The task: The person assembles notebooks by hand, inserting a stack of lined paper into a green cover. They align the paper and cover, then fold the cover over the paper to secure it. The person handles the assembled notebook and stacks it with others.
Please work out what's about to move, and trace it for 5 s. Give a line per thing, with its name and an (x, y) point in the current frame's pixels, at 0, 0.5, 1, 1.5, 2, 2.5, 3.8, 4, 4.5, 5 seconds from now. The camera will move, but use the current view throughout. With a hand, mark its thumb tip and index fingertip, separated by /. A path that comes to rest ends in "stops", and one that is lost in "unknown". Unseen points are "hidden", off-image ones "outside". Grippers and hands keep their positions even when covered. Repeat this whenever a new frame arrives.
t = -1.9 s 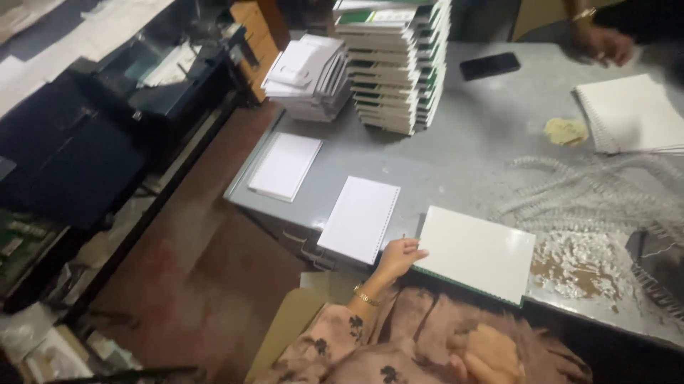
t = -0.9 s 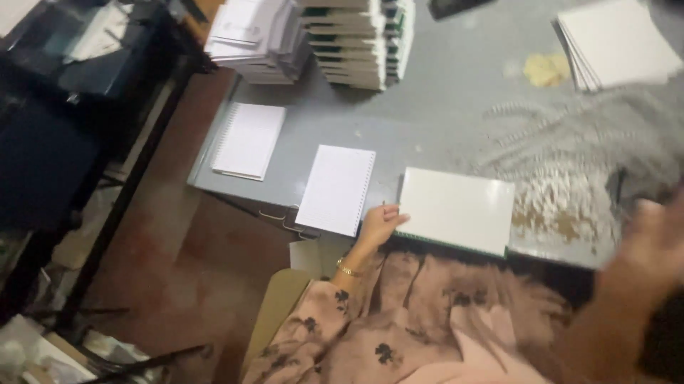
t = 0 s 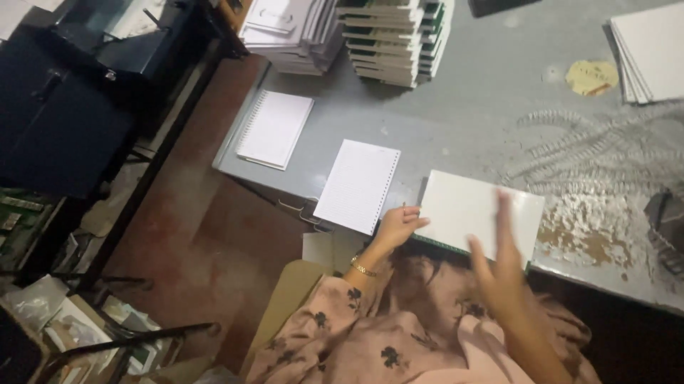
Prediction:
white and green punched notebook cover: (478, 218) (478, 218) (478, 218) (478, 218) (478, 218) (478, 218) (489, 213) (483, 214) (482, 198) (474, 213)
left hand: (430, 219)/(419, 208) (429, 218)/(419, 206) (430, 219)/(420, 207) (429, 222)/(419, 208) (428, 221)/(418, 206) (428, 221)/(418, 208) (418, 208)/(421, 200) (419, 208)/(426, 205) (423, 206)/(410, 194) (423, 218)/(412, 207)
right hand: (476, 238)/(507, 195) (553, 230)/(599, 205) (510, 135)/(578, 77) (559, 134)/(672, 103) (598, 159)/outside (600, 181)/outside (537, 230)/(551, 219) (535, 241)/(544, 220) (531, 231)/(544, 219) (521, 246)/(530, 238)

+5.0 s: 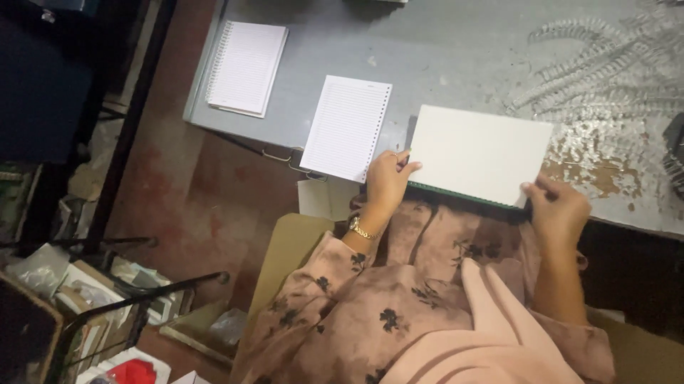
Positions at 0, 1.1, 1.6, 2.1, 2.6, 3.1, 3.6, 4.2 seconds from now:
white and green punched notebook cover: (479, 156) (452, 159) (452, 159) (452, 159) (452, 159) (452, 159) (452, 159) hidden
stack of punched lined paper: (346, 128) (349, 131) (315, 179) (436, 165) (492, 139) (500, 125) (504, 131) (485, 153)
left hand: (421, 164)/(409, 151) (338, 170)/(346, 169) (303, 194)/(298, 190) (384, 178)/(383, 167) (423, 146)/(425, 133) (421, 138)/(417, 123) (419, 148)/(413, 129) (422, 158)/(415, 146)
right hand: (528, 186)/(538, 177) (456, 164)/(457, 149) (395, 153)/(367, 190) (490, 180)/(496, 167) (540, 170)/(537, 167) (544, 166)/(551, 148) (555, 174)/(563, 159) (525, 184)/(528, 171)

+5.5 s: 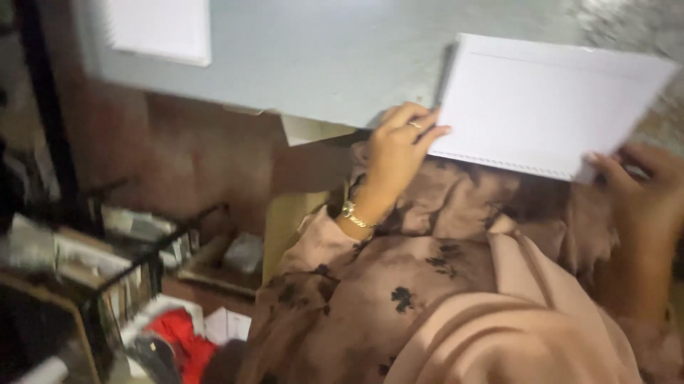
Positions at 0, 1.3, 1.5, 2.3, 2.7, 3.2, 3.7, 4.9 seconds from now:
stack of punched lined paper: (545, 107) (537, 99) (537, 99) (537, 99) (537, 99) (521, 95) (522, 94) (538, 94)
left hand: (449, 128)/(441, 112) (460, 137)/(449, 112) (444, 131)/(442, 113) (416, 148)/(418, 153) (421, 151)/(433, 150) (421, 148)/(430, 142) (424, 149)/(429, 138) (425, 154)/(429, 144)
right hand: (591, 156)/(605, 168) outside outside (644, 141)/(645, 139) (464, 167)/(462, 169) (436, 149)/(431, 153) (433, 151)/(427, 154) (439, 154)/(433, 156)

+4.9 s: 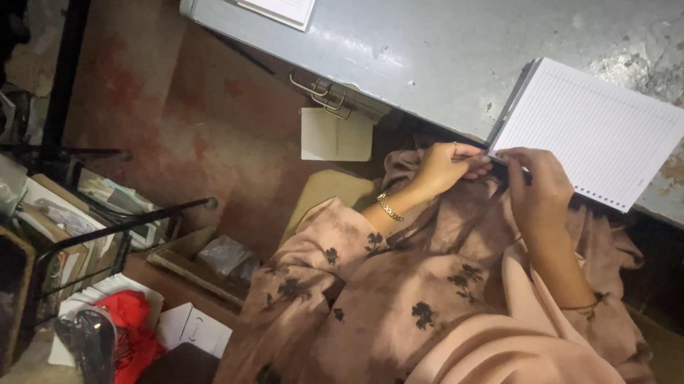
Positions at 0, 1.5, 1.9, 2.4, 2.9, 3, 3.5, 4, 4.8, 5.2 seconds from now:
stack of punched lined paper: (591, 133) (564, 117) (567, 116) (569, 114) (569, 117) (569, 118) (567, 119) (580, 124) (589, 128) (584, 135)
left hand: (488, 160)/(487, 155) (480, 147)/(482, 143) (477, 146)/(480, 146) (482, 146)/(491, 152) (483, 151)/(490, 152) (482, 150)/(490, 151) (481, 148)/(486, 154) (480, 156)/(490, 154) (490, 155)/(492, 154) (499, 176)/(497, 167)
right hand: (513, 154)/(509, 154) (518, 142)/(524, 143) (515, 141)/(523, 143) (517, 139)/(527, 142) (519, 143)/(527, 144) (519, 143)/(526, 145) (495, 150)/(492, 152) (502, 150)/(495, 151) (499, 155)/(495, 155) (637, 204)/(640, 210)

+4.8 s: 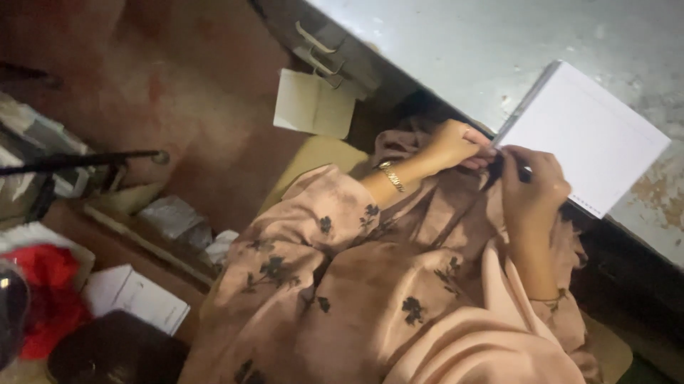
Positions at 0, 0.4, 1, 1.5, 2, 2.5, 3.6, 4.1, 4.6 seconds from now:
stack of punched lined paper: (582, 139) (576, 144) (576, 144) (578, 147) (579, 147) (579, 149) (572, 150) (564, 151) (573, 150)
left hand: (493, 151)/(494, 150) (501, 172)/(496, 163) (585, 227)/(578, 225) (574, 219)/(577, 221) (589, 223)/(582, 222) (587, 220)/(582, 221) (558, 222)/(557, 220) (557, 219)/(559, 218) (566, 218)/(563, 217)
right hand: (510, 151)/(507, 150) (642, 214)/(643, 221) (655, 237)/(650, 237) (650, 237)/(649, 235) (638, 233)/(640, 232) (641, 235)/(644, 232) (650, 232)/(645, 228) (631, 227)/(625, 223) (637, 224)/(637, 224)

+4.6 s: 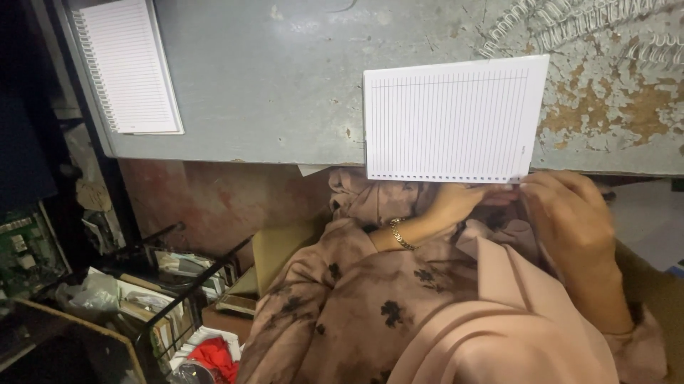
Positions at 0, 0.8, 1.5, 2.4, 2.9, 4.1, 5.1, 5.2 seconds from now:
stack of punched lined paper: (453, 122) (453, 120) (455, 112) (460, 114) (461, 111) (466, 108) (459, 115) (457, 114)
left hand: (505, 184)/(512, 178) (501, 220)/(505, 205) (515, 182)/(510, 183) (532, 190)/(525, 178) (540, 191)/(531, 175) (529, 180)/(525, 173) (530, 187)/(524, 180) (529, 187)/(521, 178)
right hand: (521, 192)/(526, 190) (611, 181)/(608, 184) (560, 196)/(558, 201) (571, 198)/(564, 199) (571, 197)/(564, 199) (576, 198)/(569, 193) (563, 198)/(557, 201) (559, 198)/(553, 201)

